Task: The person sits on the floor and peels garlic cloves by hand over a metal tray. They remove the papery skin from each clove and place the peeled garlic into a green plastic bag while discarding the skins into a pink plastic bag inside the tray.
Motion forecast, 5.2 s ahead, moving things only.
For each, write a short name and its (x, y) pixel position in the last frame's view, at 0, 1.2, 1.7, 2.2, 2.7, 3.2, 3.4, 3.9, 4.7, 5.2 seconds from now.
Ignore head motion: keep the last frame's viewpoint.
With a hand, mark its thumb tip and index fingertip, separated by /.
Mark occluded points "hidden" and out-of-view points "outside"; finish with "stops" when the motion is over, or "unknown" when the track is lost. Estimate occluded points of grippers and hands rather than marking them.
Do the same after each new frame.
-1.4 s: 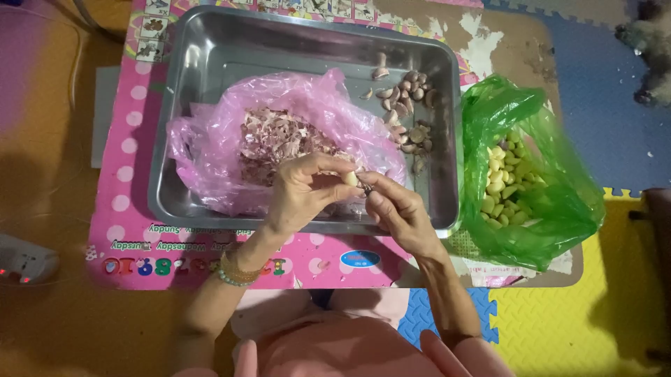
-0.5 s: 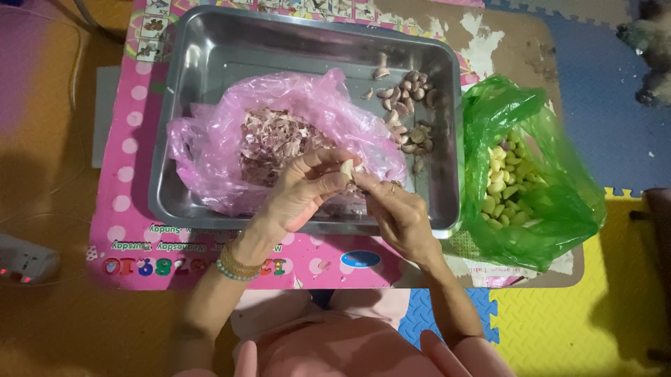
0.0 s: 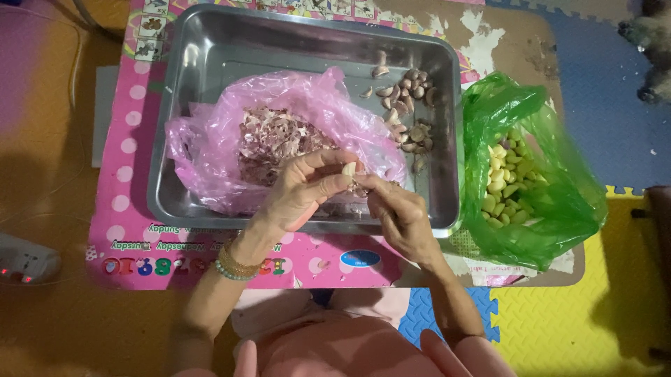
small garlic clove: (349, 169) (350, 169) (350, 168) (344, 165) (348, 167) (350, 167) (352, 171) (356, 174) (339, 142) hidden
small black-handled knife: hidden (372, 187) (367, 186) (382, 180) (363, 186) (368, 185) (370, 185) (375, 185) (393, 180) (424, 233)
left hand: (352, 176)/(354, 154) (350, 177)/(352, 155) (344, 167)/(353, 147) (351, 184)/(352, 148) (351, 186)/(355, 155) (352, 183)/(360, 153) (344, 179)/(360, 156) (350, 186)/(367, 154) (338, 156)/(339, 121) (506, 199)/(551, 192)
right hand: (373, 199)/(359, 184) (376, 190)/(362, 167) (371, 190)/(359, 164) (383, 184)/(370, 168) (368, 193)/(355, 170) (381, 182)/(360, 168) (399, 178)/(383, 161) (376, 189)/(365, 167) (398, 188)/(384, 166) (376, 217)/(375, 214)

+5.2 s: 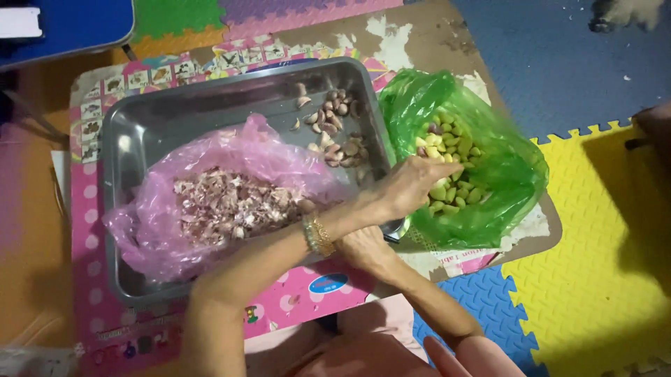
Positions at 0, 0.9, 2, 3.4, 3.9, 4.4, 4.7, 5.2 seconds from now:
plump garlic clove: hidden hidden (228, 196) (224, 215) (234, 213) (238, 208) (234, 211) (235, 217)
small black-handled knife: (386, 239) (387, 237) (278, 200) (262, 217) (264, 214) (262, 211) (261, 212) (287, 238)
left hand: (433, 188)/(467, 171) (324, 148)/(326, 140) (228, 200)/(228, 185) (234, 220)/(235, 221) (240, 219)/(236, 218) (246, 216)/(247, 218) (245, 220)/(247, 221) (237, 228)/(239, 229)
right hand: (335, 237)/(335, 234) (322, 224)/(306, 201) (279, 205)/(274, 185) (264, 220)/(250, 203) (262, 219)/(249, 201) (263, 217)/(250, 197) (264, 216)/(251, 198) (273, 218)/(262, 202)

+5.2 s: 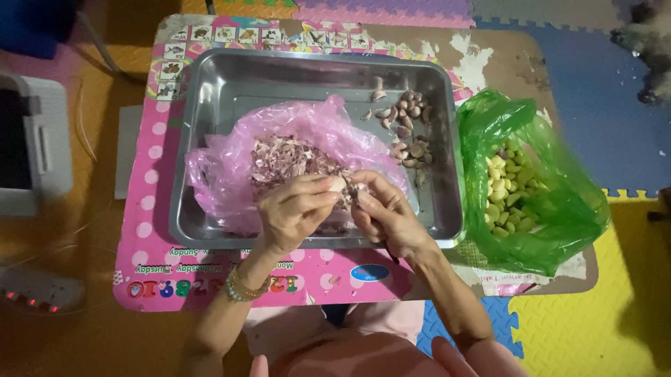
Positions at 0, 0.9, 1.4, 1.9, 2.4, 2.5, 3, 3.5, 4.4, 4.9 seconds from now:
plump garlic clove: (337, 184) (337, 183) (324, 182) (312, 177) (341, 184) stops
small black-handled knife: (369, 217) (367, 222) (353, 222) (379, 192) (367, 195) (364, 196) stops
left hand: (335, 195)/(339, 197) (330, 186)/(330, 181) (317, 183)/(315, 171) (303, 182)/(311, 160) (341, 185)/(340, 170) (343, 189)/(341, 172) (348, 194)/(342, 181) (347, 198)/(340, 185) (344, 195)/(337, 183) (347, 192)/(344, 189)
right hand: (362, 195)/(352, 177) (364, 201)/(351, 184) (351, 203)/(337, 185) (378, 182)/(370, 160) (367, 201)/(355, 178) (365, 202)/(354, 179) (366, 203)/(353, 183) (362, 202)/(349, 184) (362, 200)/(348, 184) (360, 196)/(349, 181)

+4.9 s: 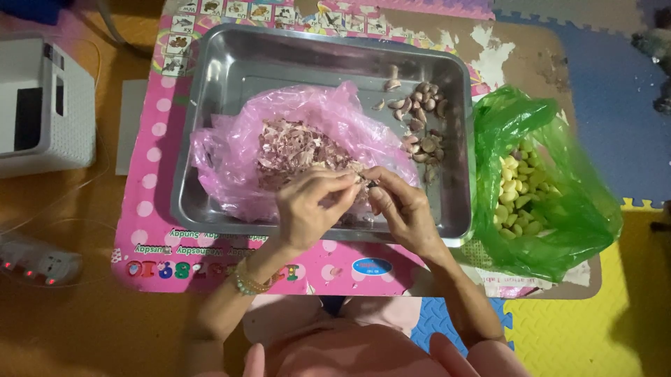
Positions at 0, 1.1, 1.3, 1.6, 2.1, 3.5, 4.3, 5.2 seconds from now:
plump garlic clove: (353, 180) (331, 186) (343, 178) (345, 173) (348, 174) stops
small black-handled knife: (371, 186) (395, 183) (390, 181) (371, 193) (375, 192) hidden hidden hidden
left hand: (356, 185)/(353, 181) (324, 178)/(327, 170) (336, 173)/(340, 163) (349, 177)/(347, 165) (351, 181)/(348, 164) (350, 178)/(345, 161) (350, 173)/(351, 155) (353, 175)/(350, 159)
right hand: (370, 190)/(360, 173) (401, 187)/(386, 174) (395, 184)/(381, 170) (374, 197)/(361, 175) (378, 192)/(365, 170) (380, 198)/(363, 181) (404, 184)/(388, 169) (388, 191)/(365, 174)

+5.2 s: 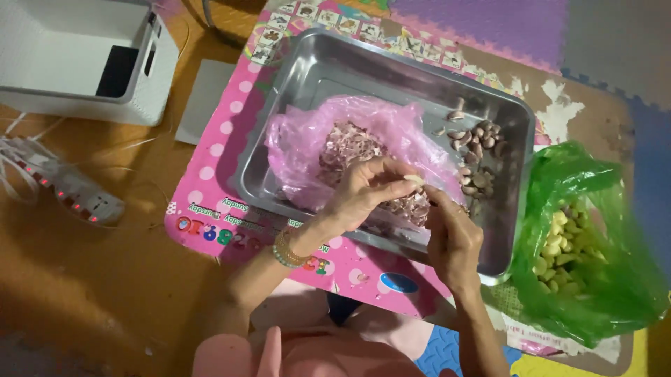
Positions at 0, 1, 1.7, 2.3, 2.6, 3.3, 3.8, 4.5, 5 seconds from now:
plump garlic clove: (414, 181) (410, 187) (412, 186) (410, 199) (414, 185) (426, 184) (430, 185) (425, 186) (424, 187)
left hand: (418, 188)/(417, 173) (406, 184)/(411, 170) (406, 185)/(409, 174) (404, 193)/(412, 183) (406, 178)/(410, 171) (418, 179)/(421, 172) (427, 181)/(429, 172) (418, 184)/(424, 172) (419, 184)/(426, 172)
right hand: (444, 212)/(427, 190) (440, 211)/(434, 193) (437, 215)/(429, 194) (460, 215)/(450, 193) (444, 214)/(445, 195) (446, 213)/(439, 191) (451, 216)/(442, 194) (462, 218)/(455, 196) (449, 217)/(438, 195)

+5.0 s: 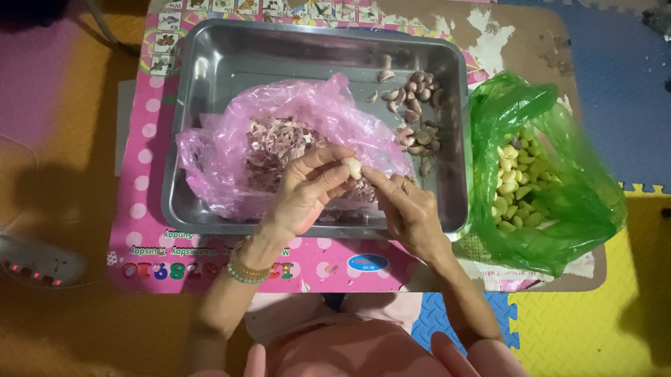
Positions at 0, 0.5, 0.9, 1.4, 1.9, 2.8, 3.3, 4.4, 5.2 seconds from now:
small black-handled knife: hidden hidden hidden (376, 187) (382, 180) (375, 185) (374, 187) (389, 181) hidden
left hand: (346, 167)/(351, 151) (344, 167)/(350, 150) (347, 171)/(352, 152) (349, 173)/(351, 151) (346, 171)/(353, 147) (347, 172)/(349, 150) (355, 180)/(349, 157) (340, 165)/(347, 142) (348, 166)/(345, 153)
right hand: (387, 191)/(366, 173) (385, 189)/(366, 173) (403, 180)/(388, 161) (384, 190)/(367, 169) (385, 184)/(369, 168) (377, 193)/(364, 173) (381, 193)/(365, 174) (394, 184)/(385, 161) (380, 190)/(362, 170)

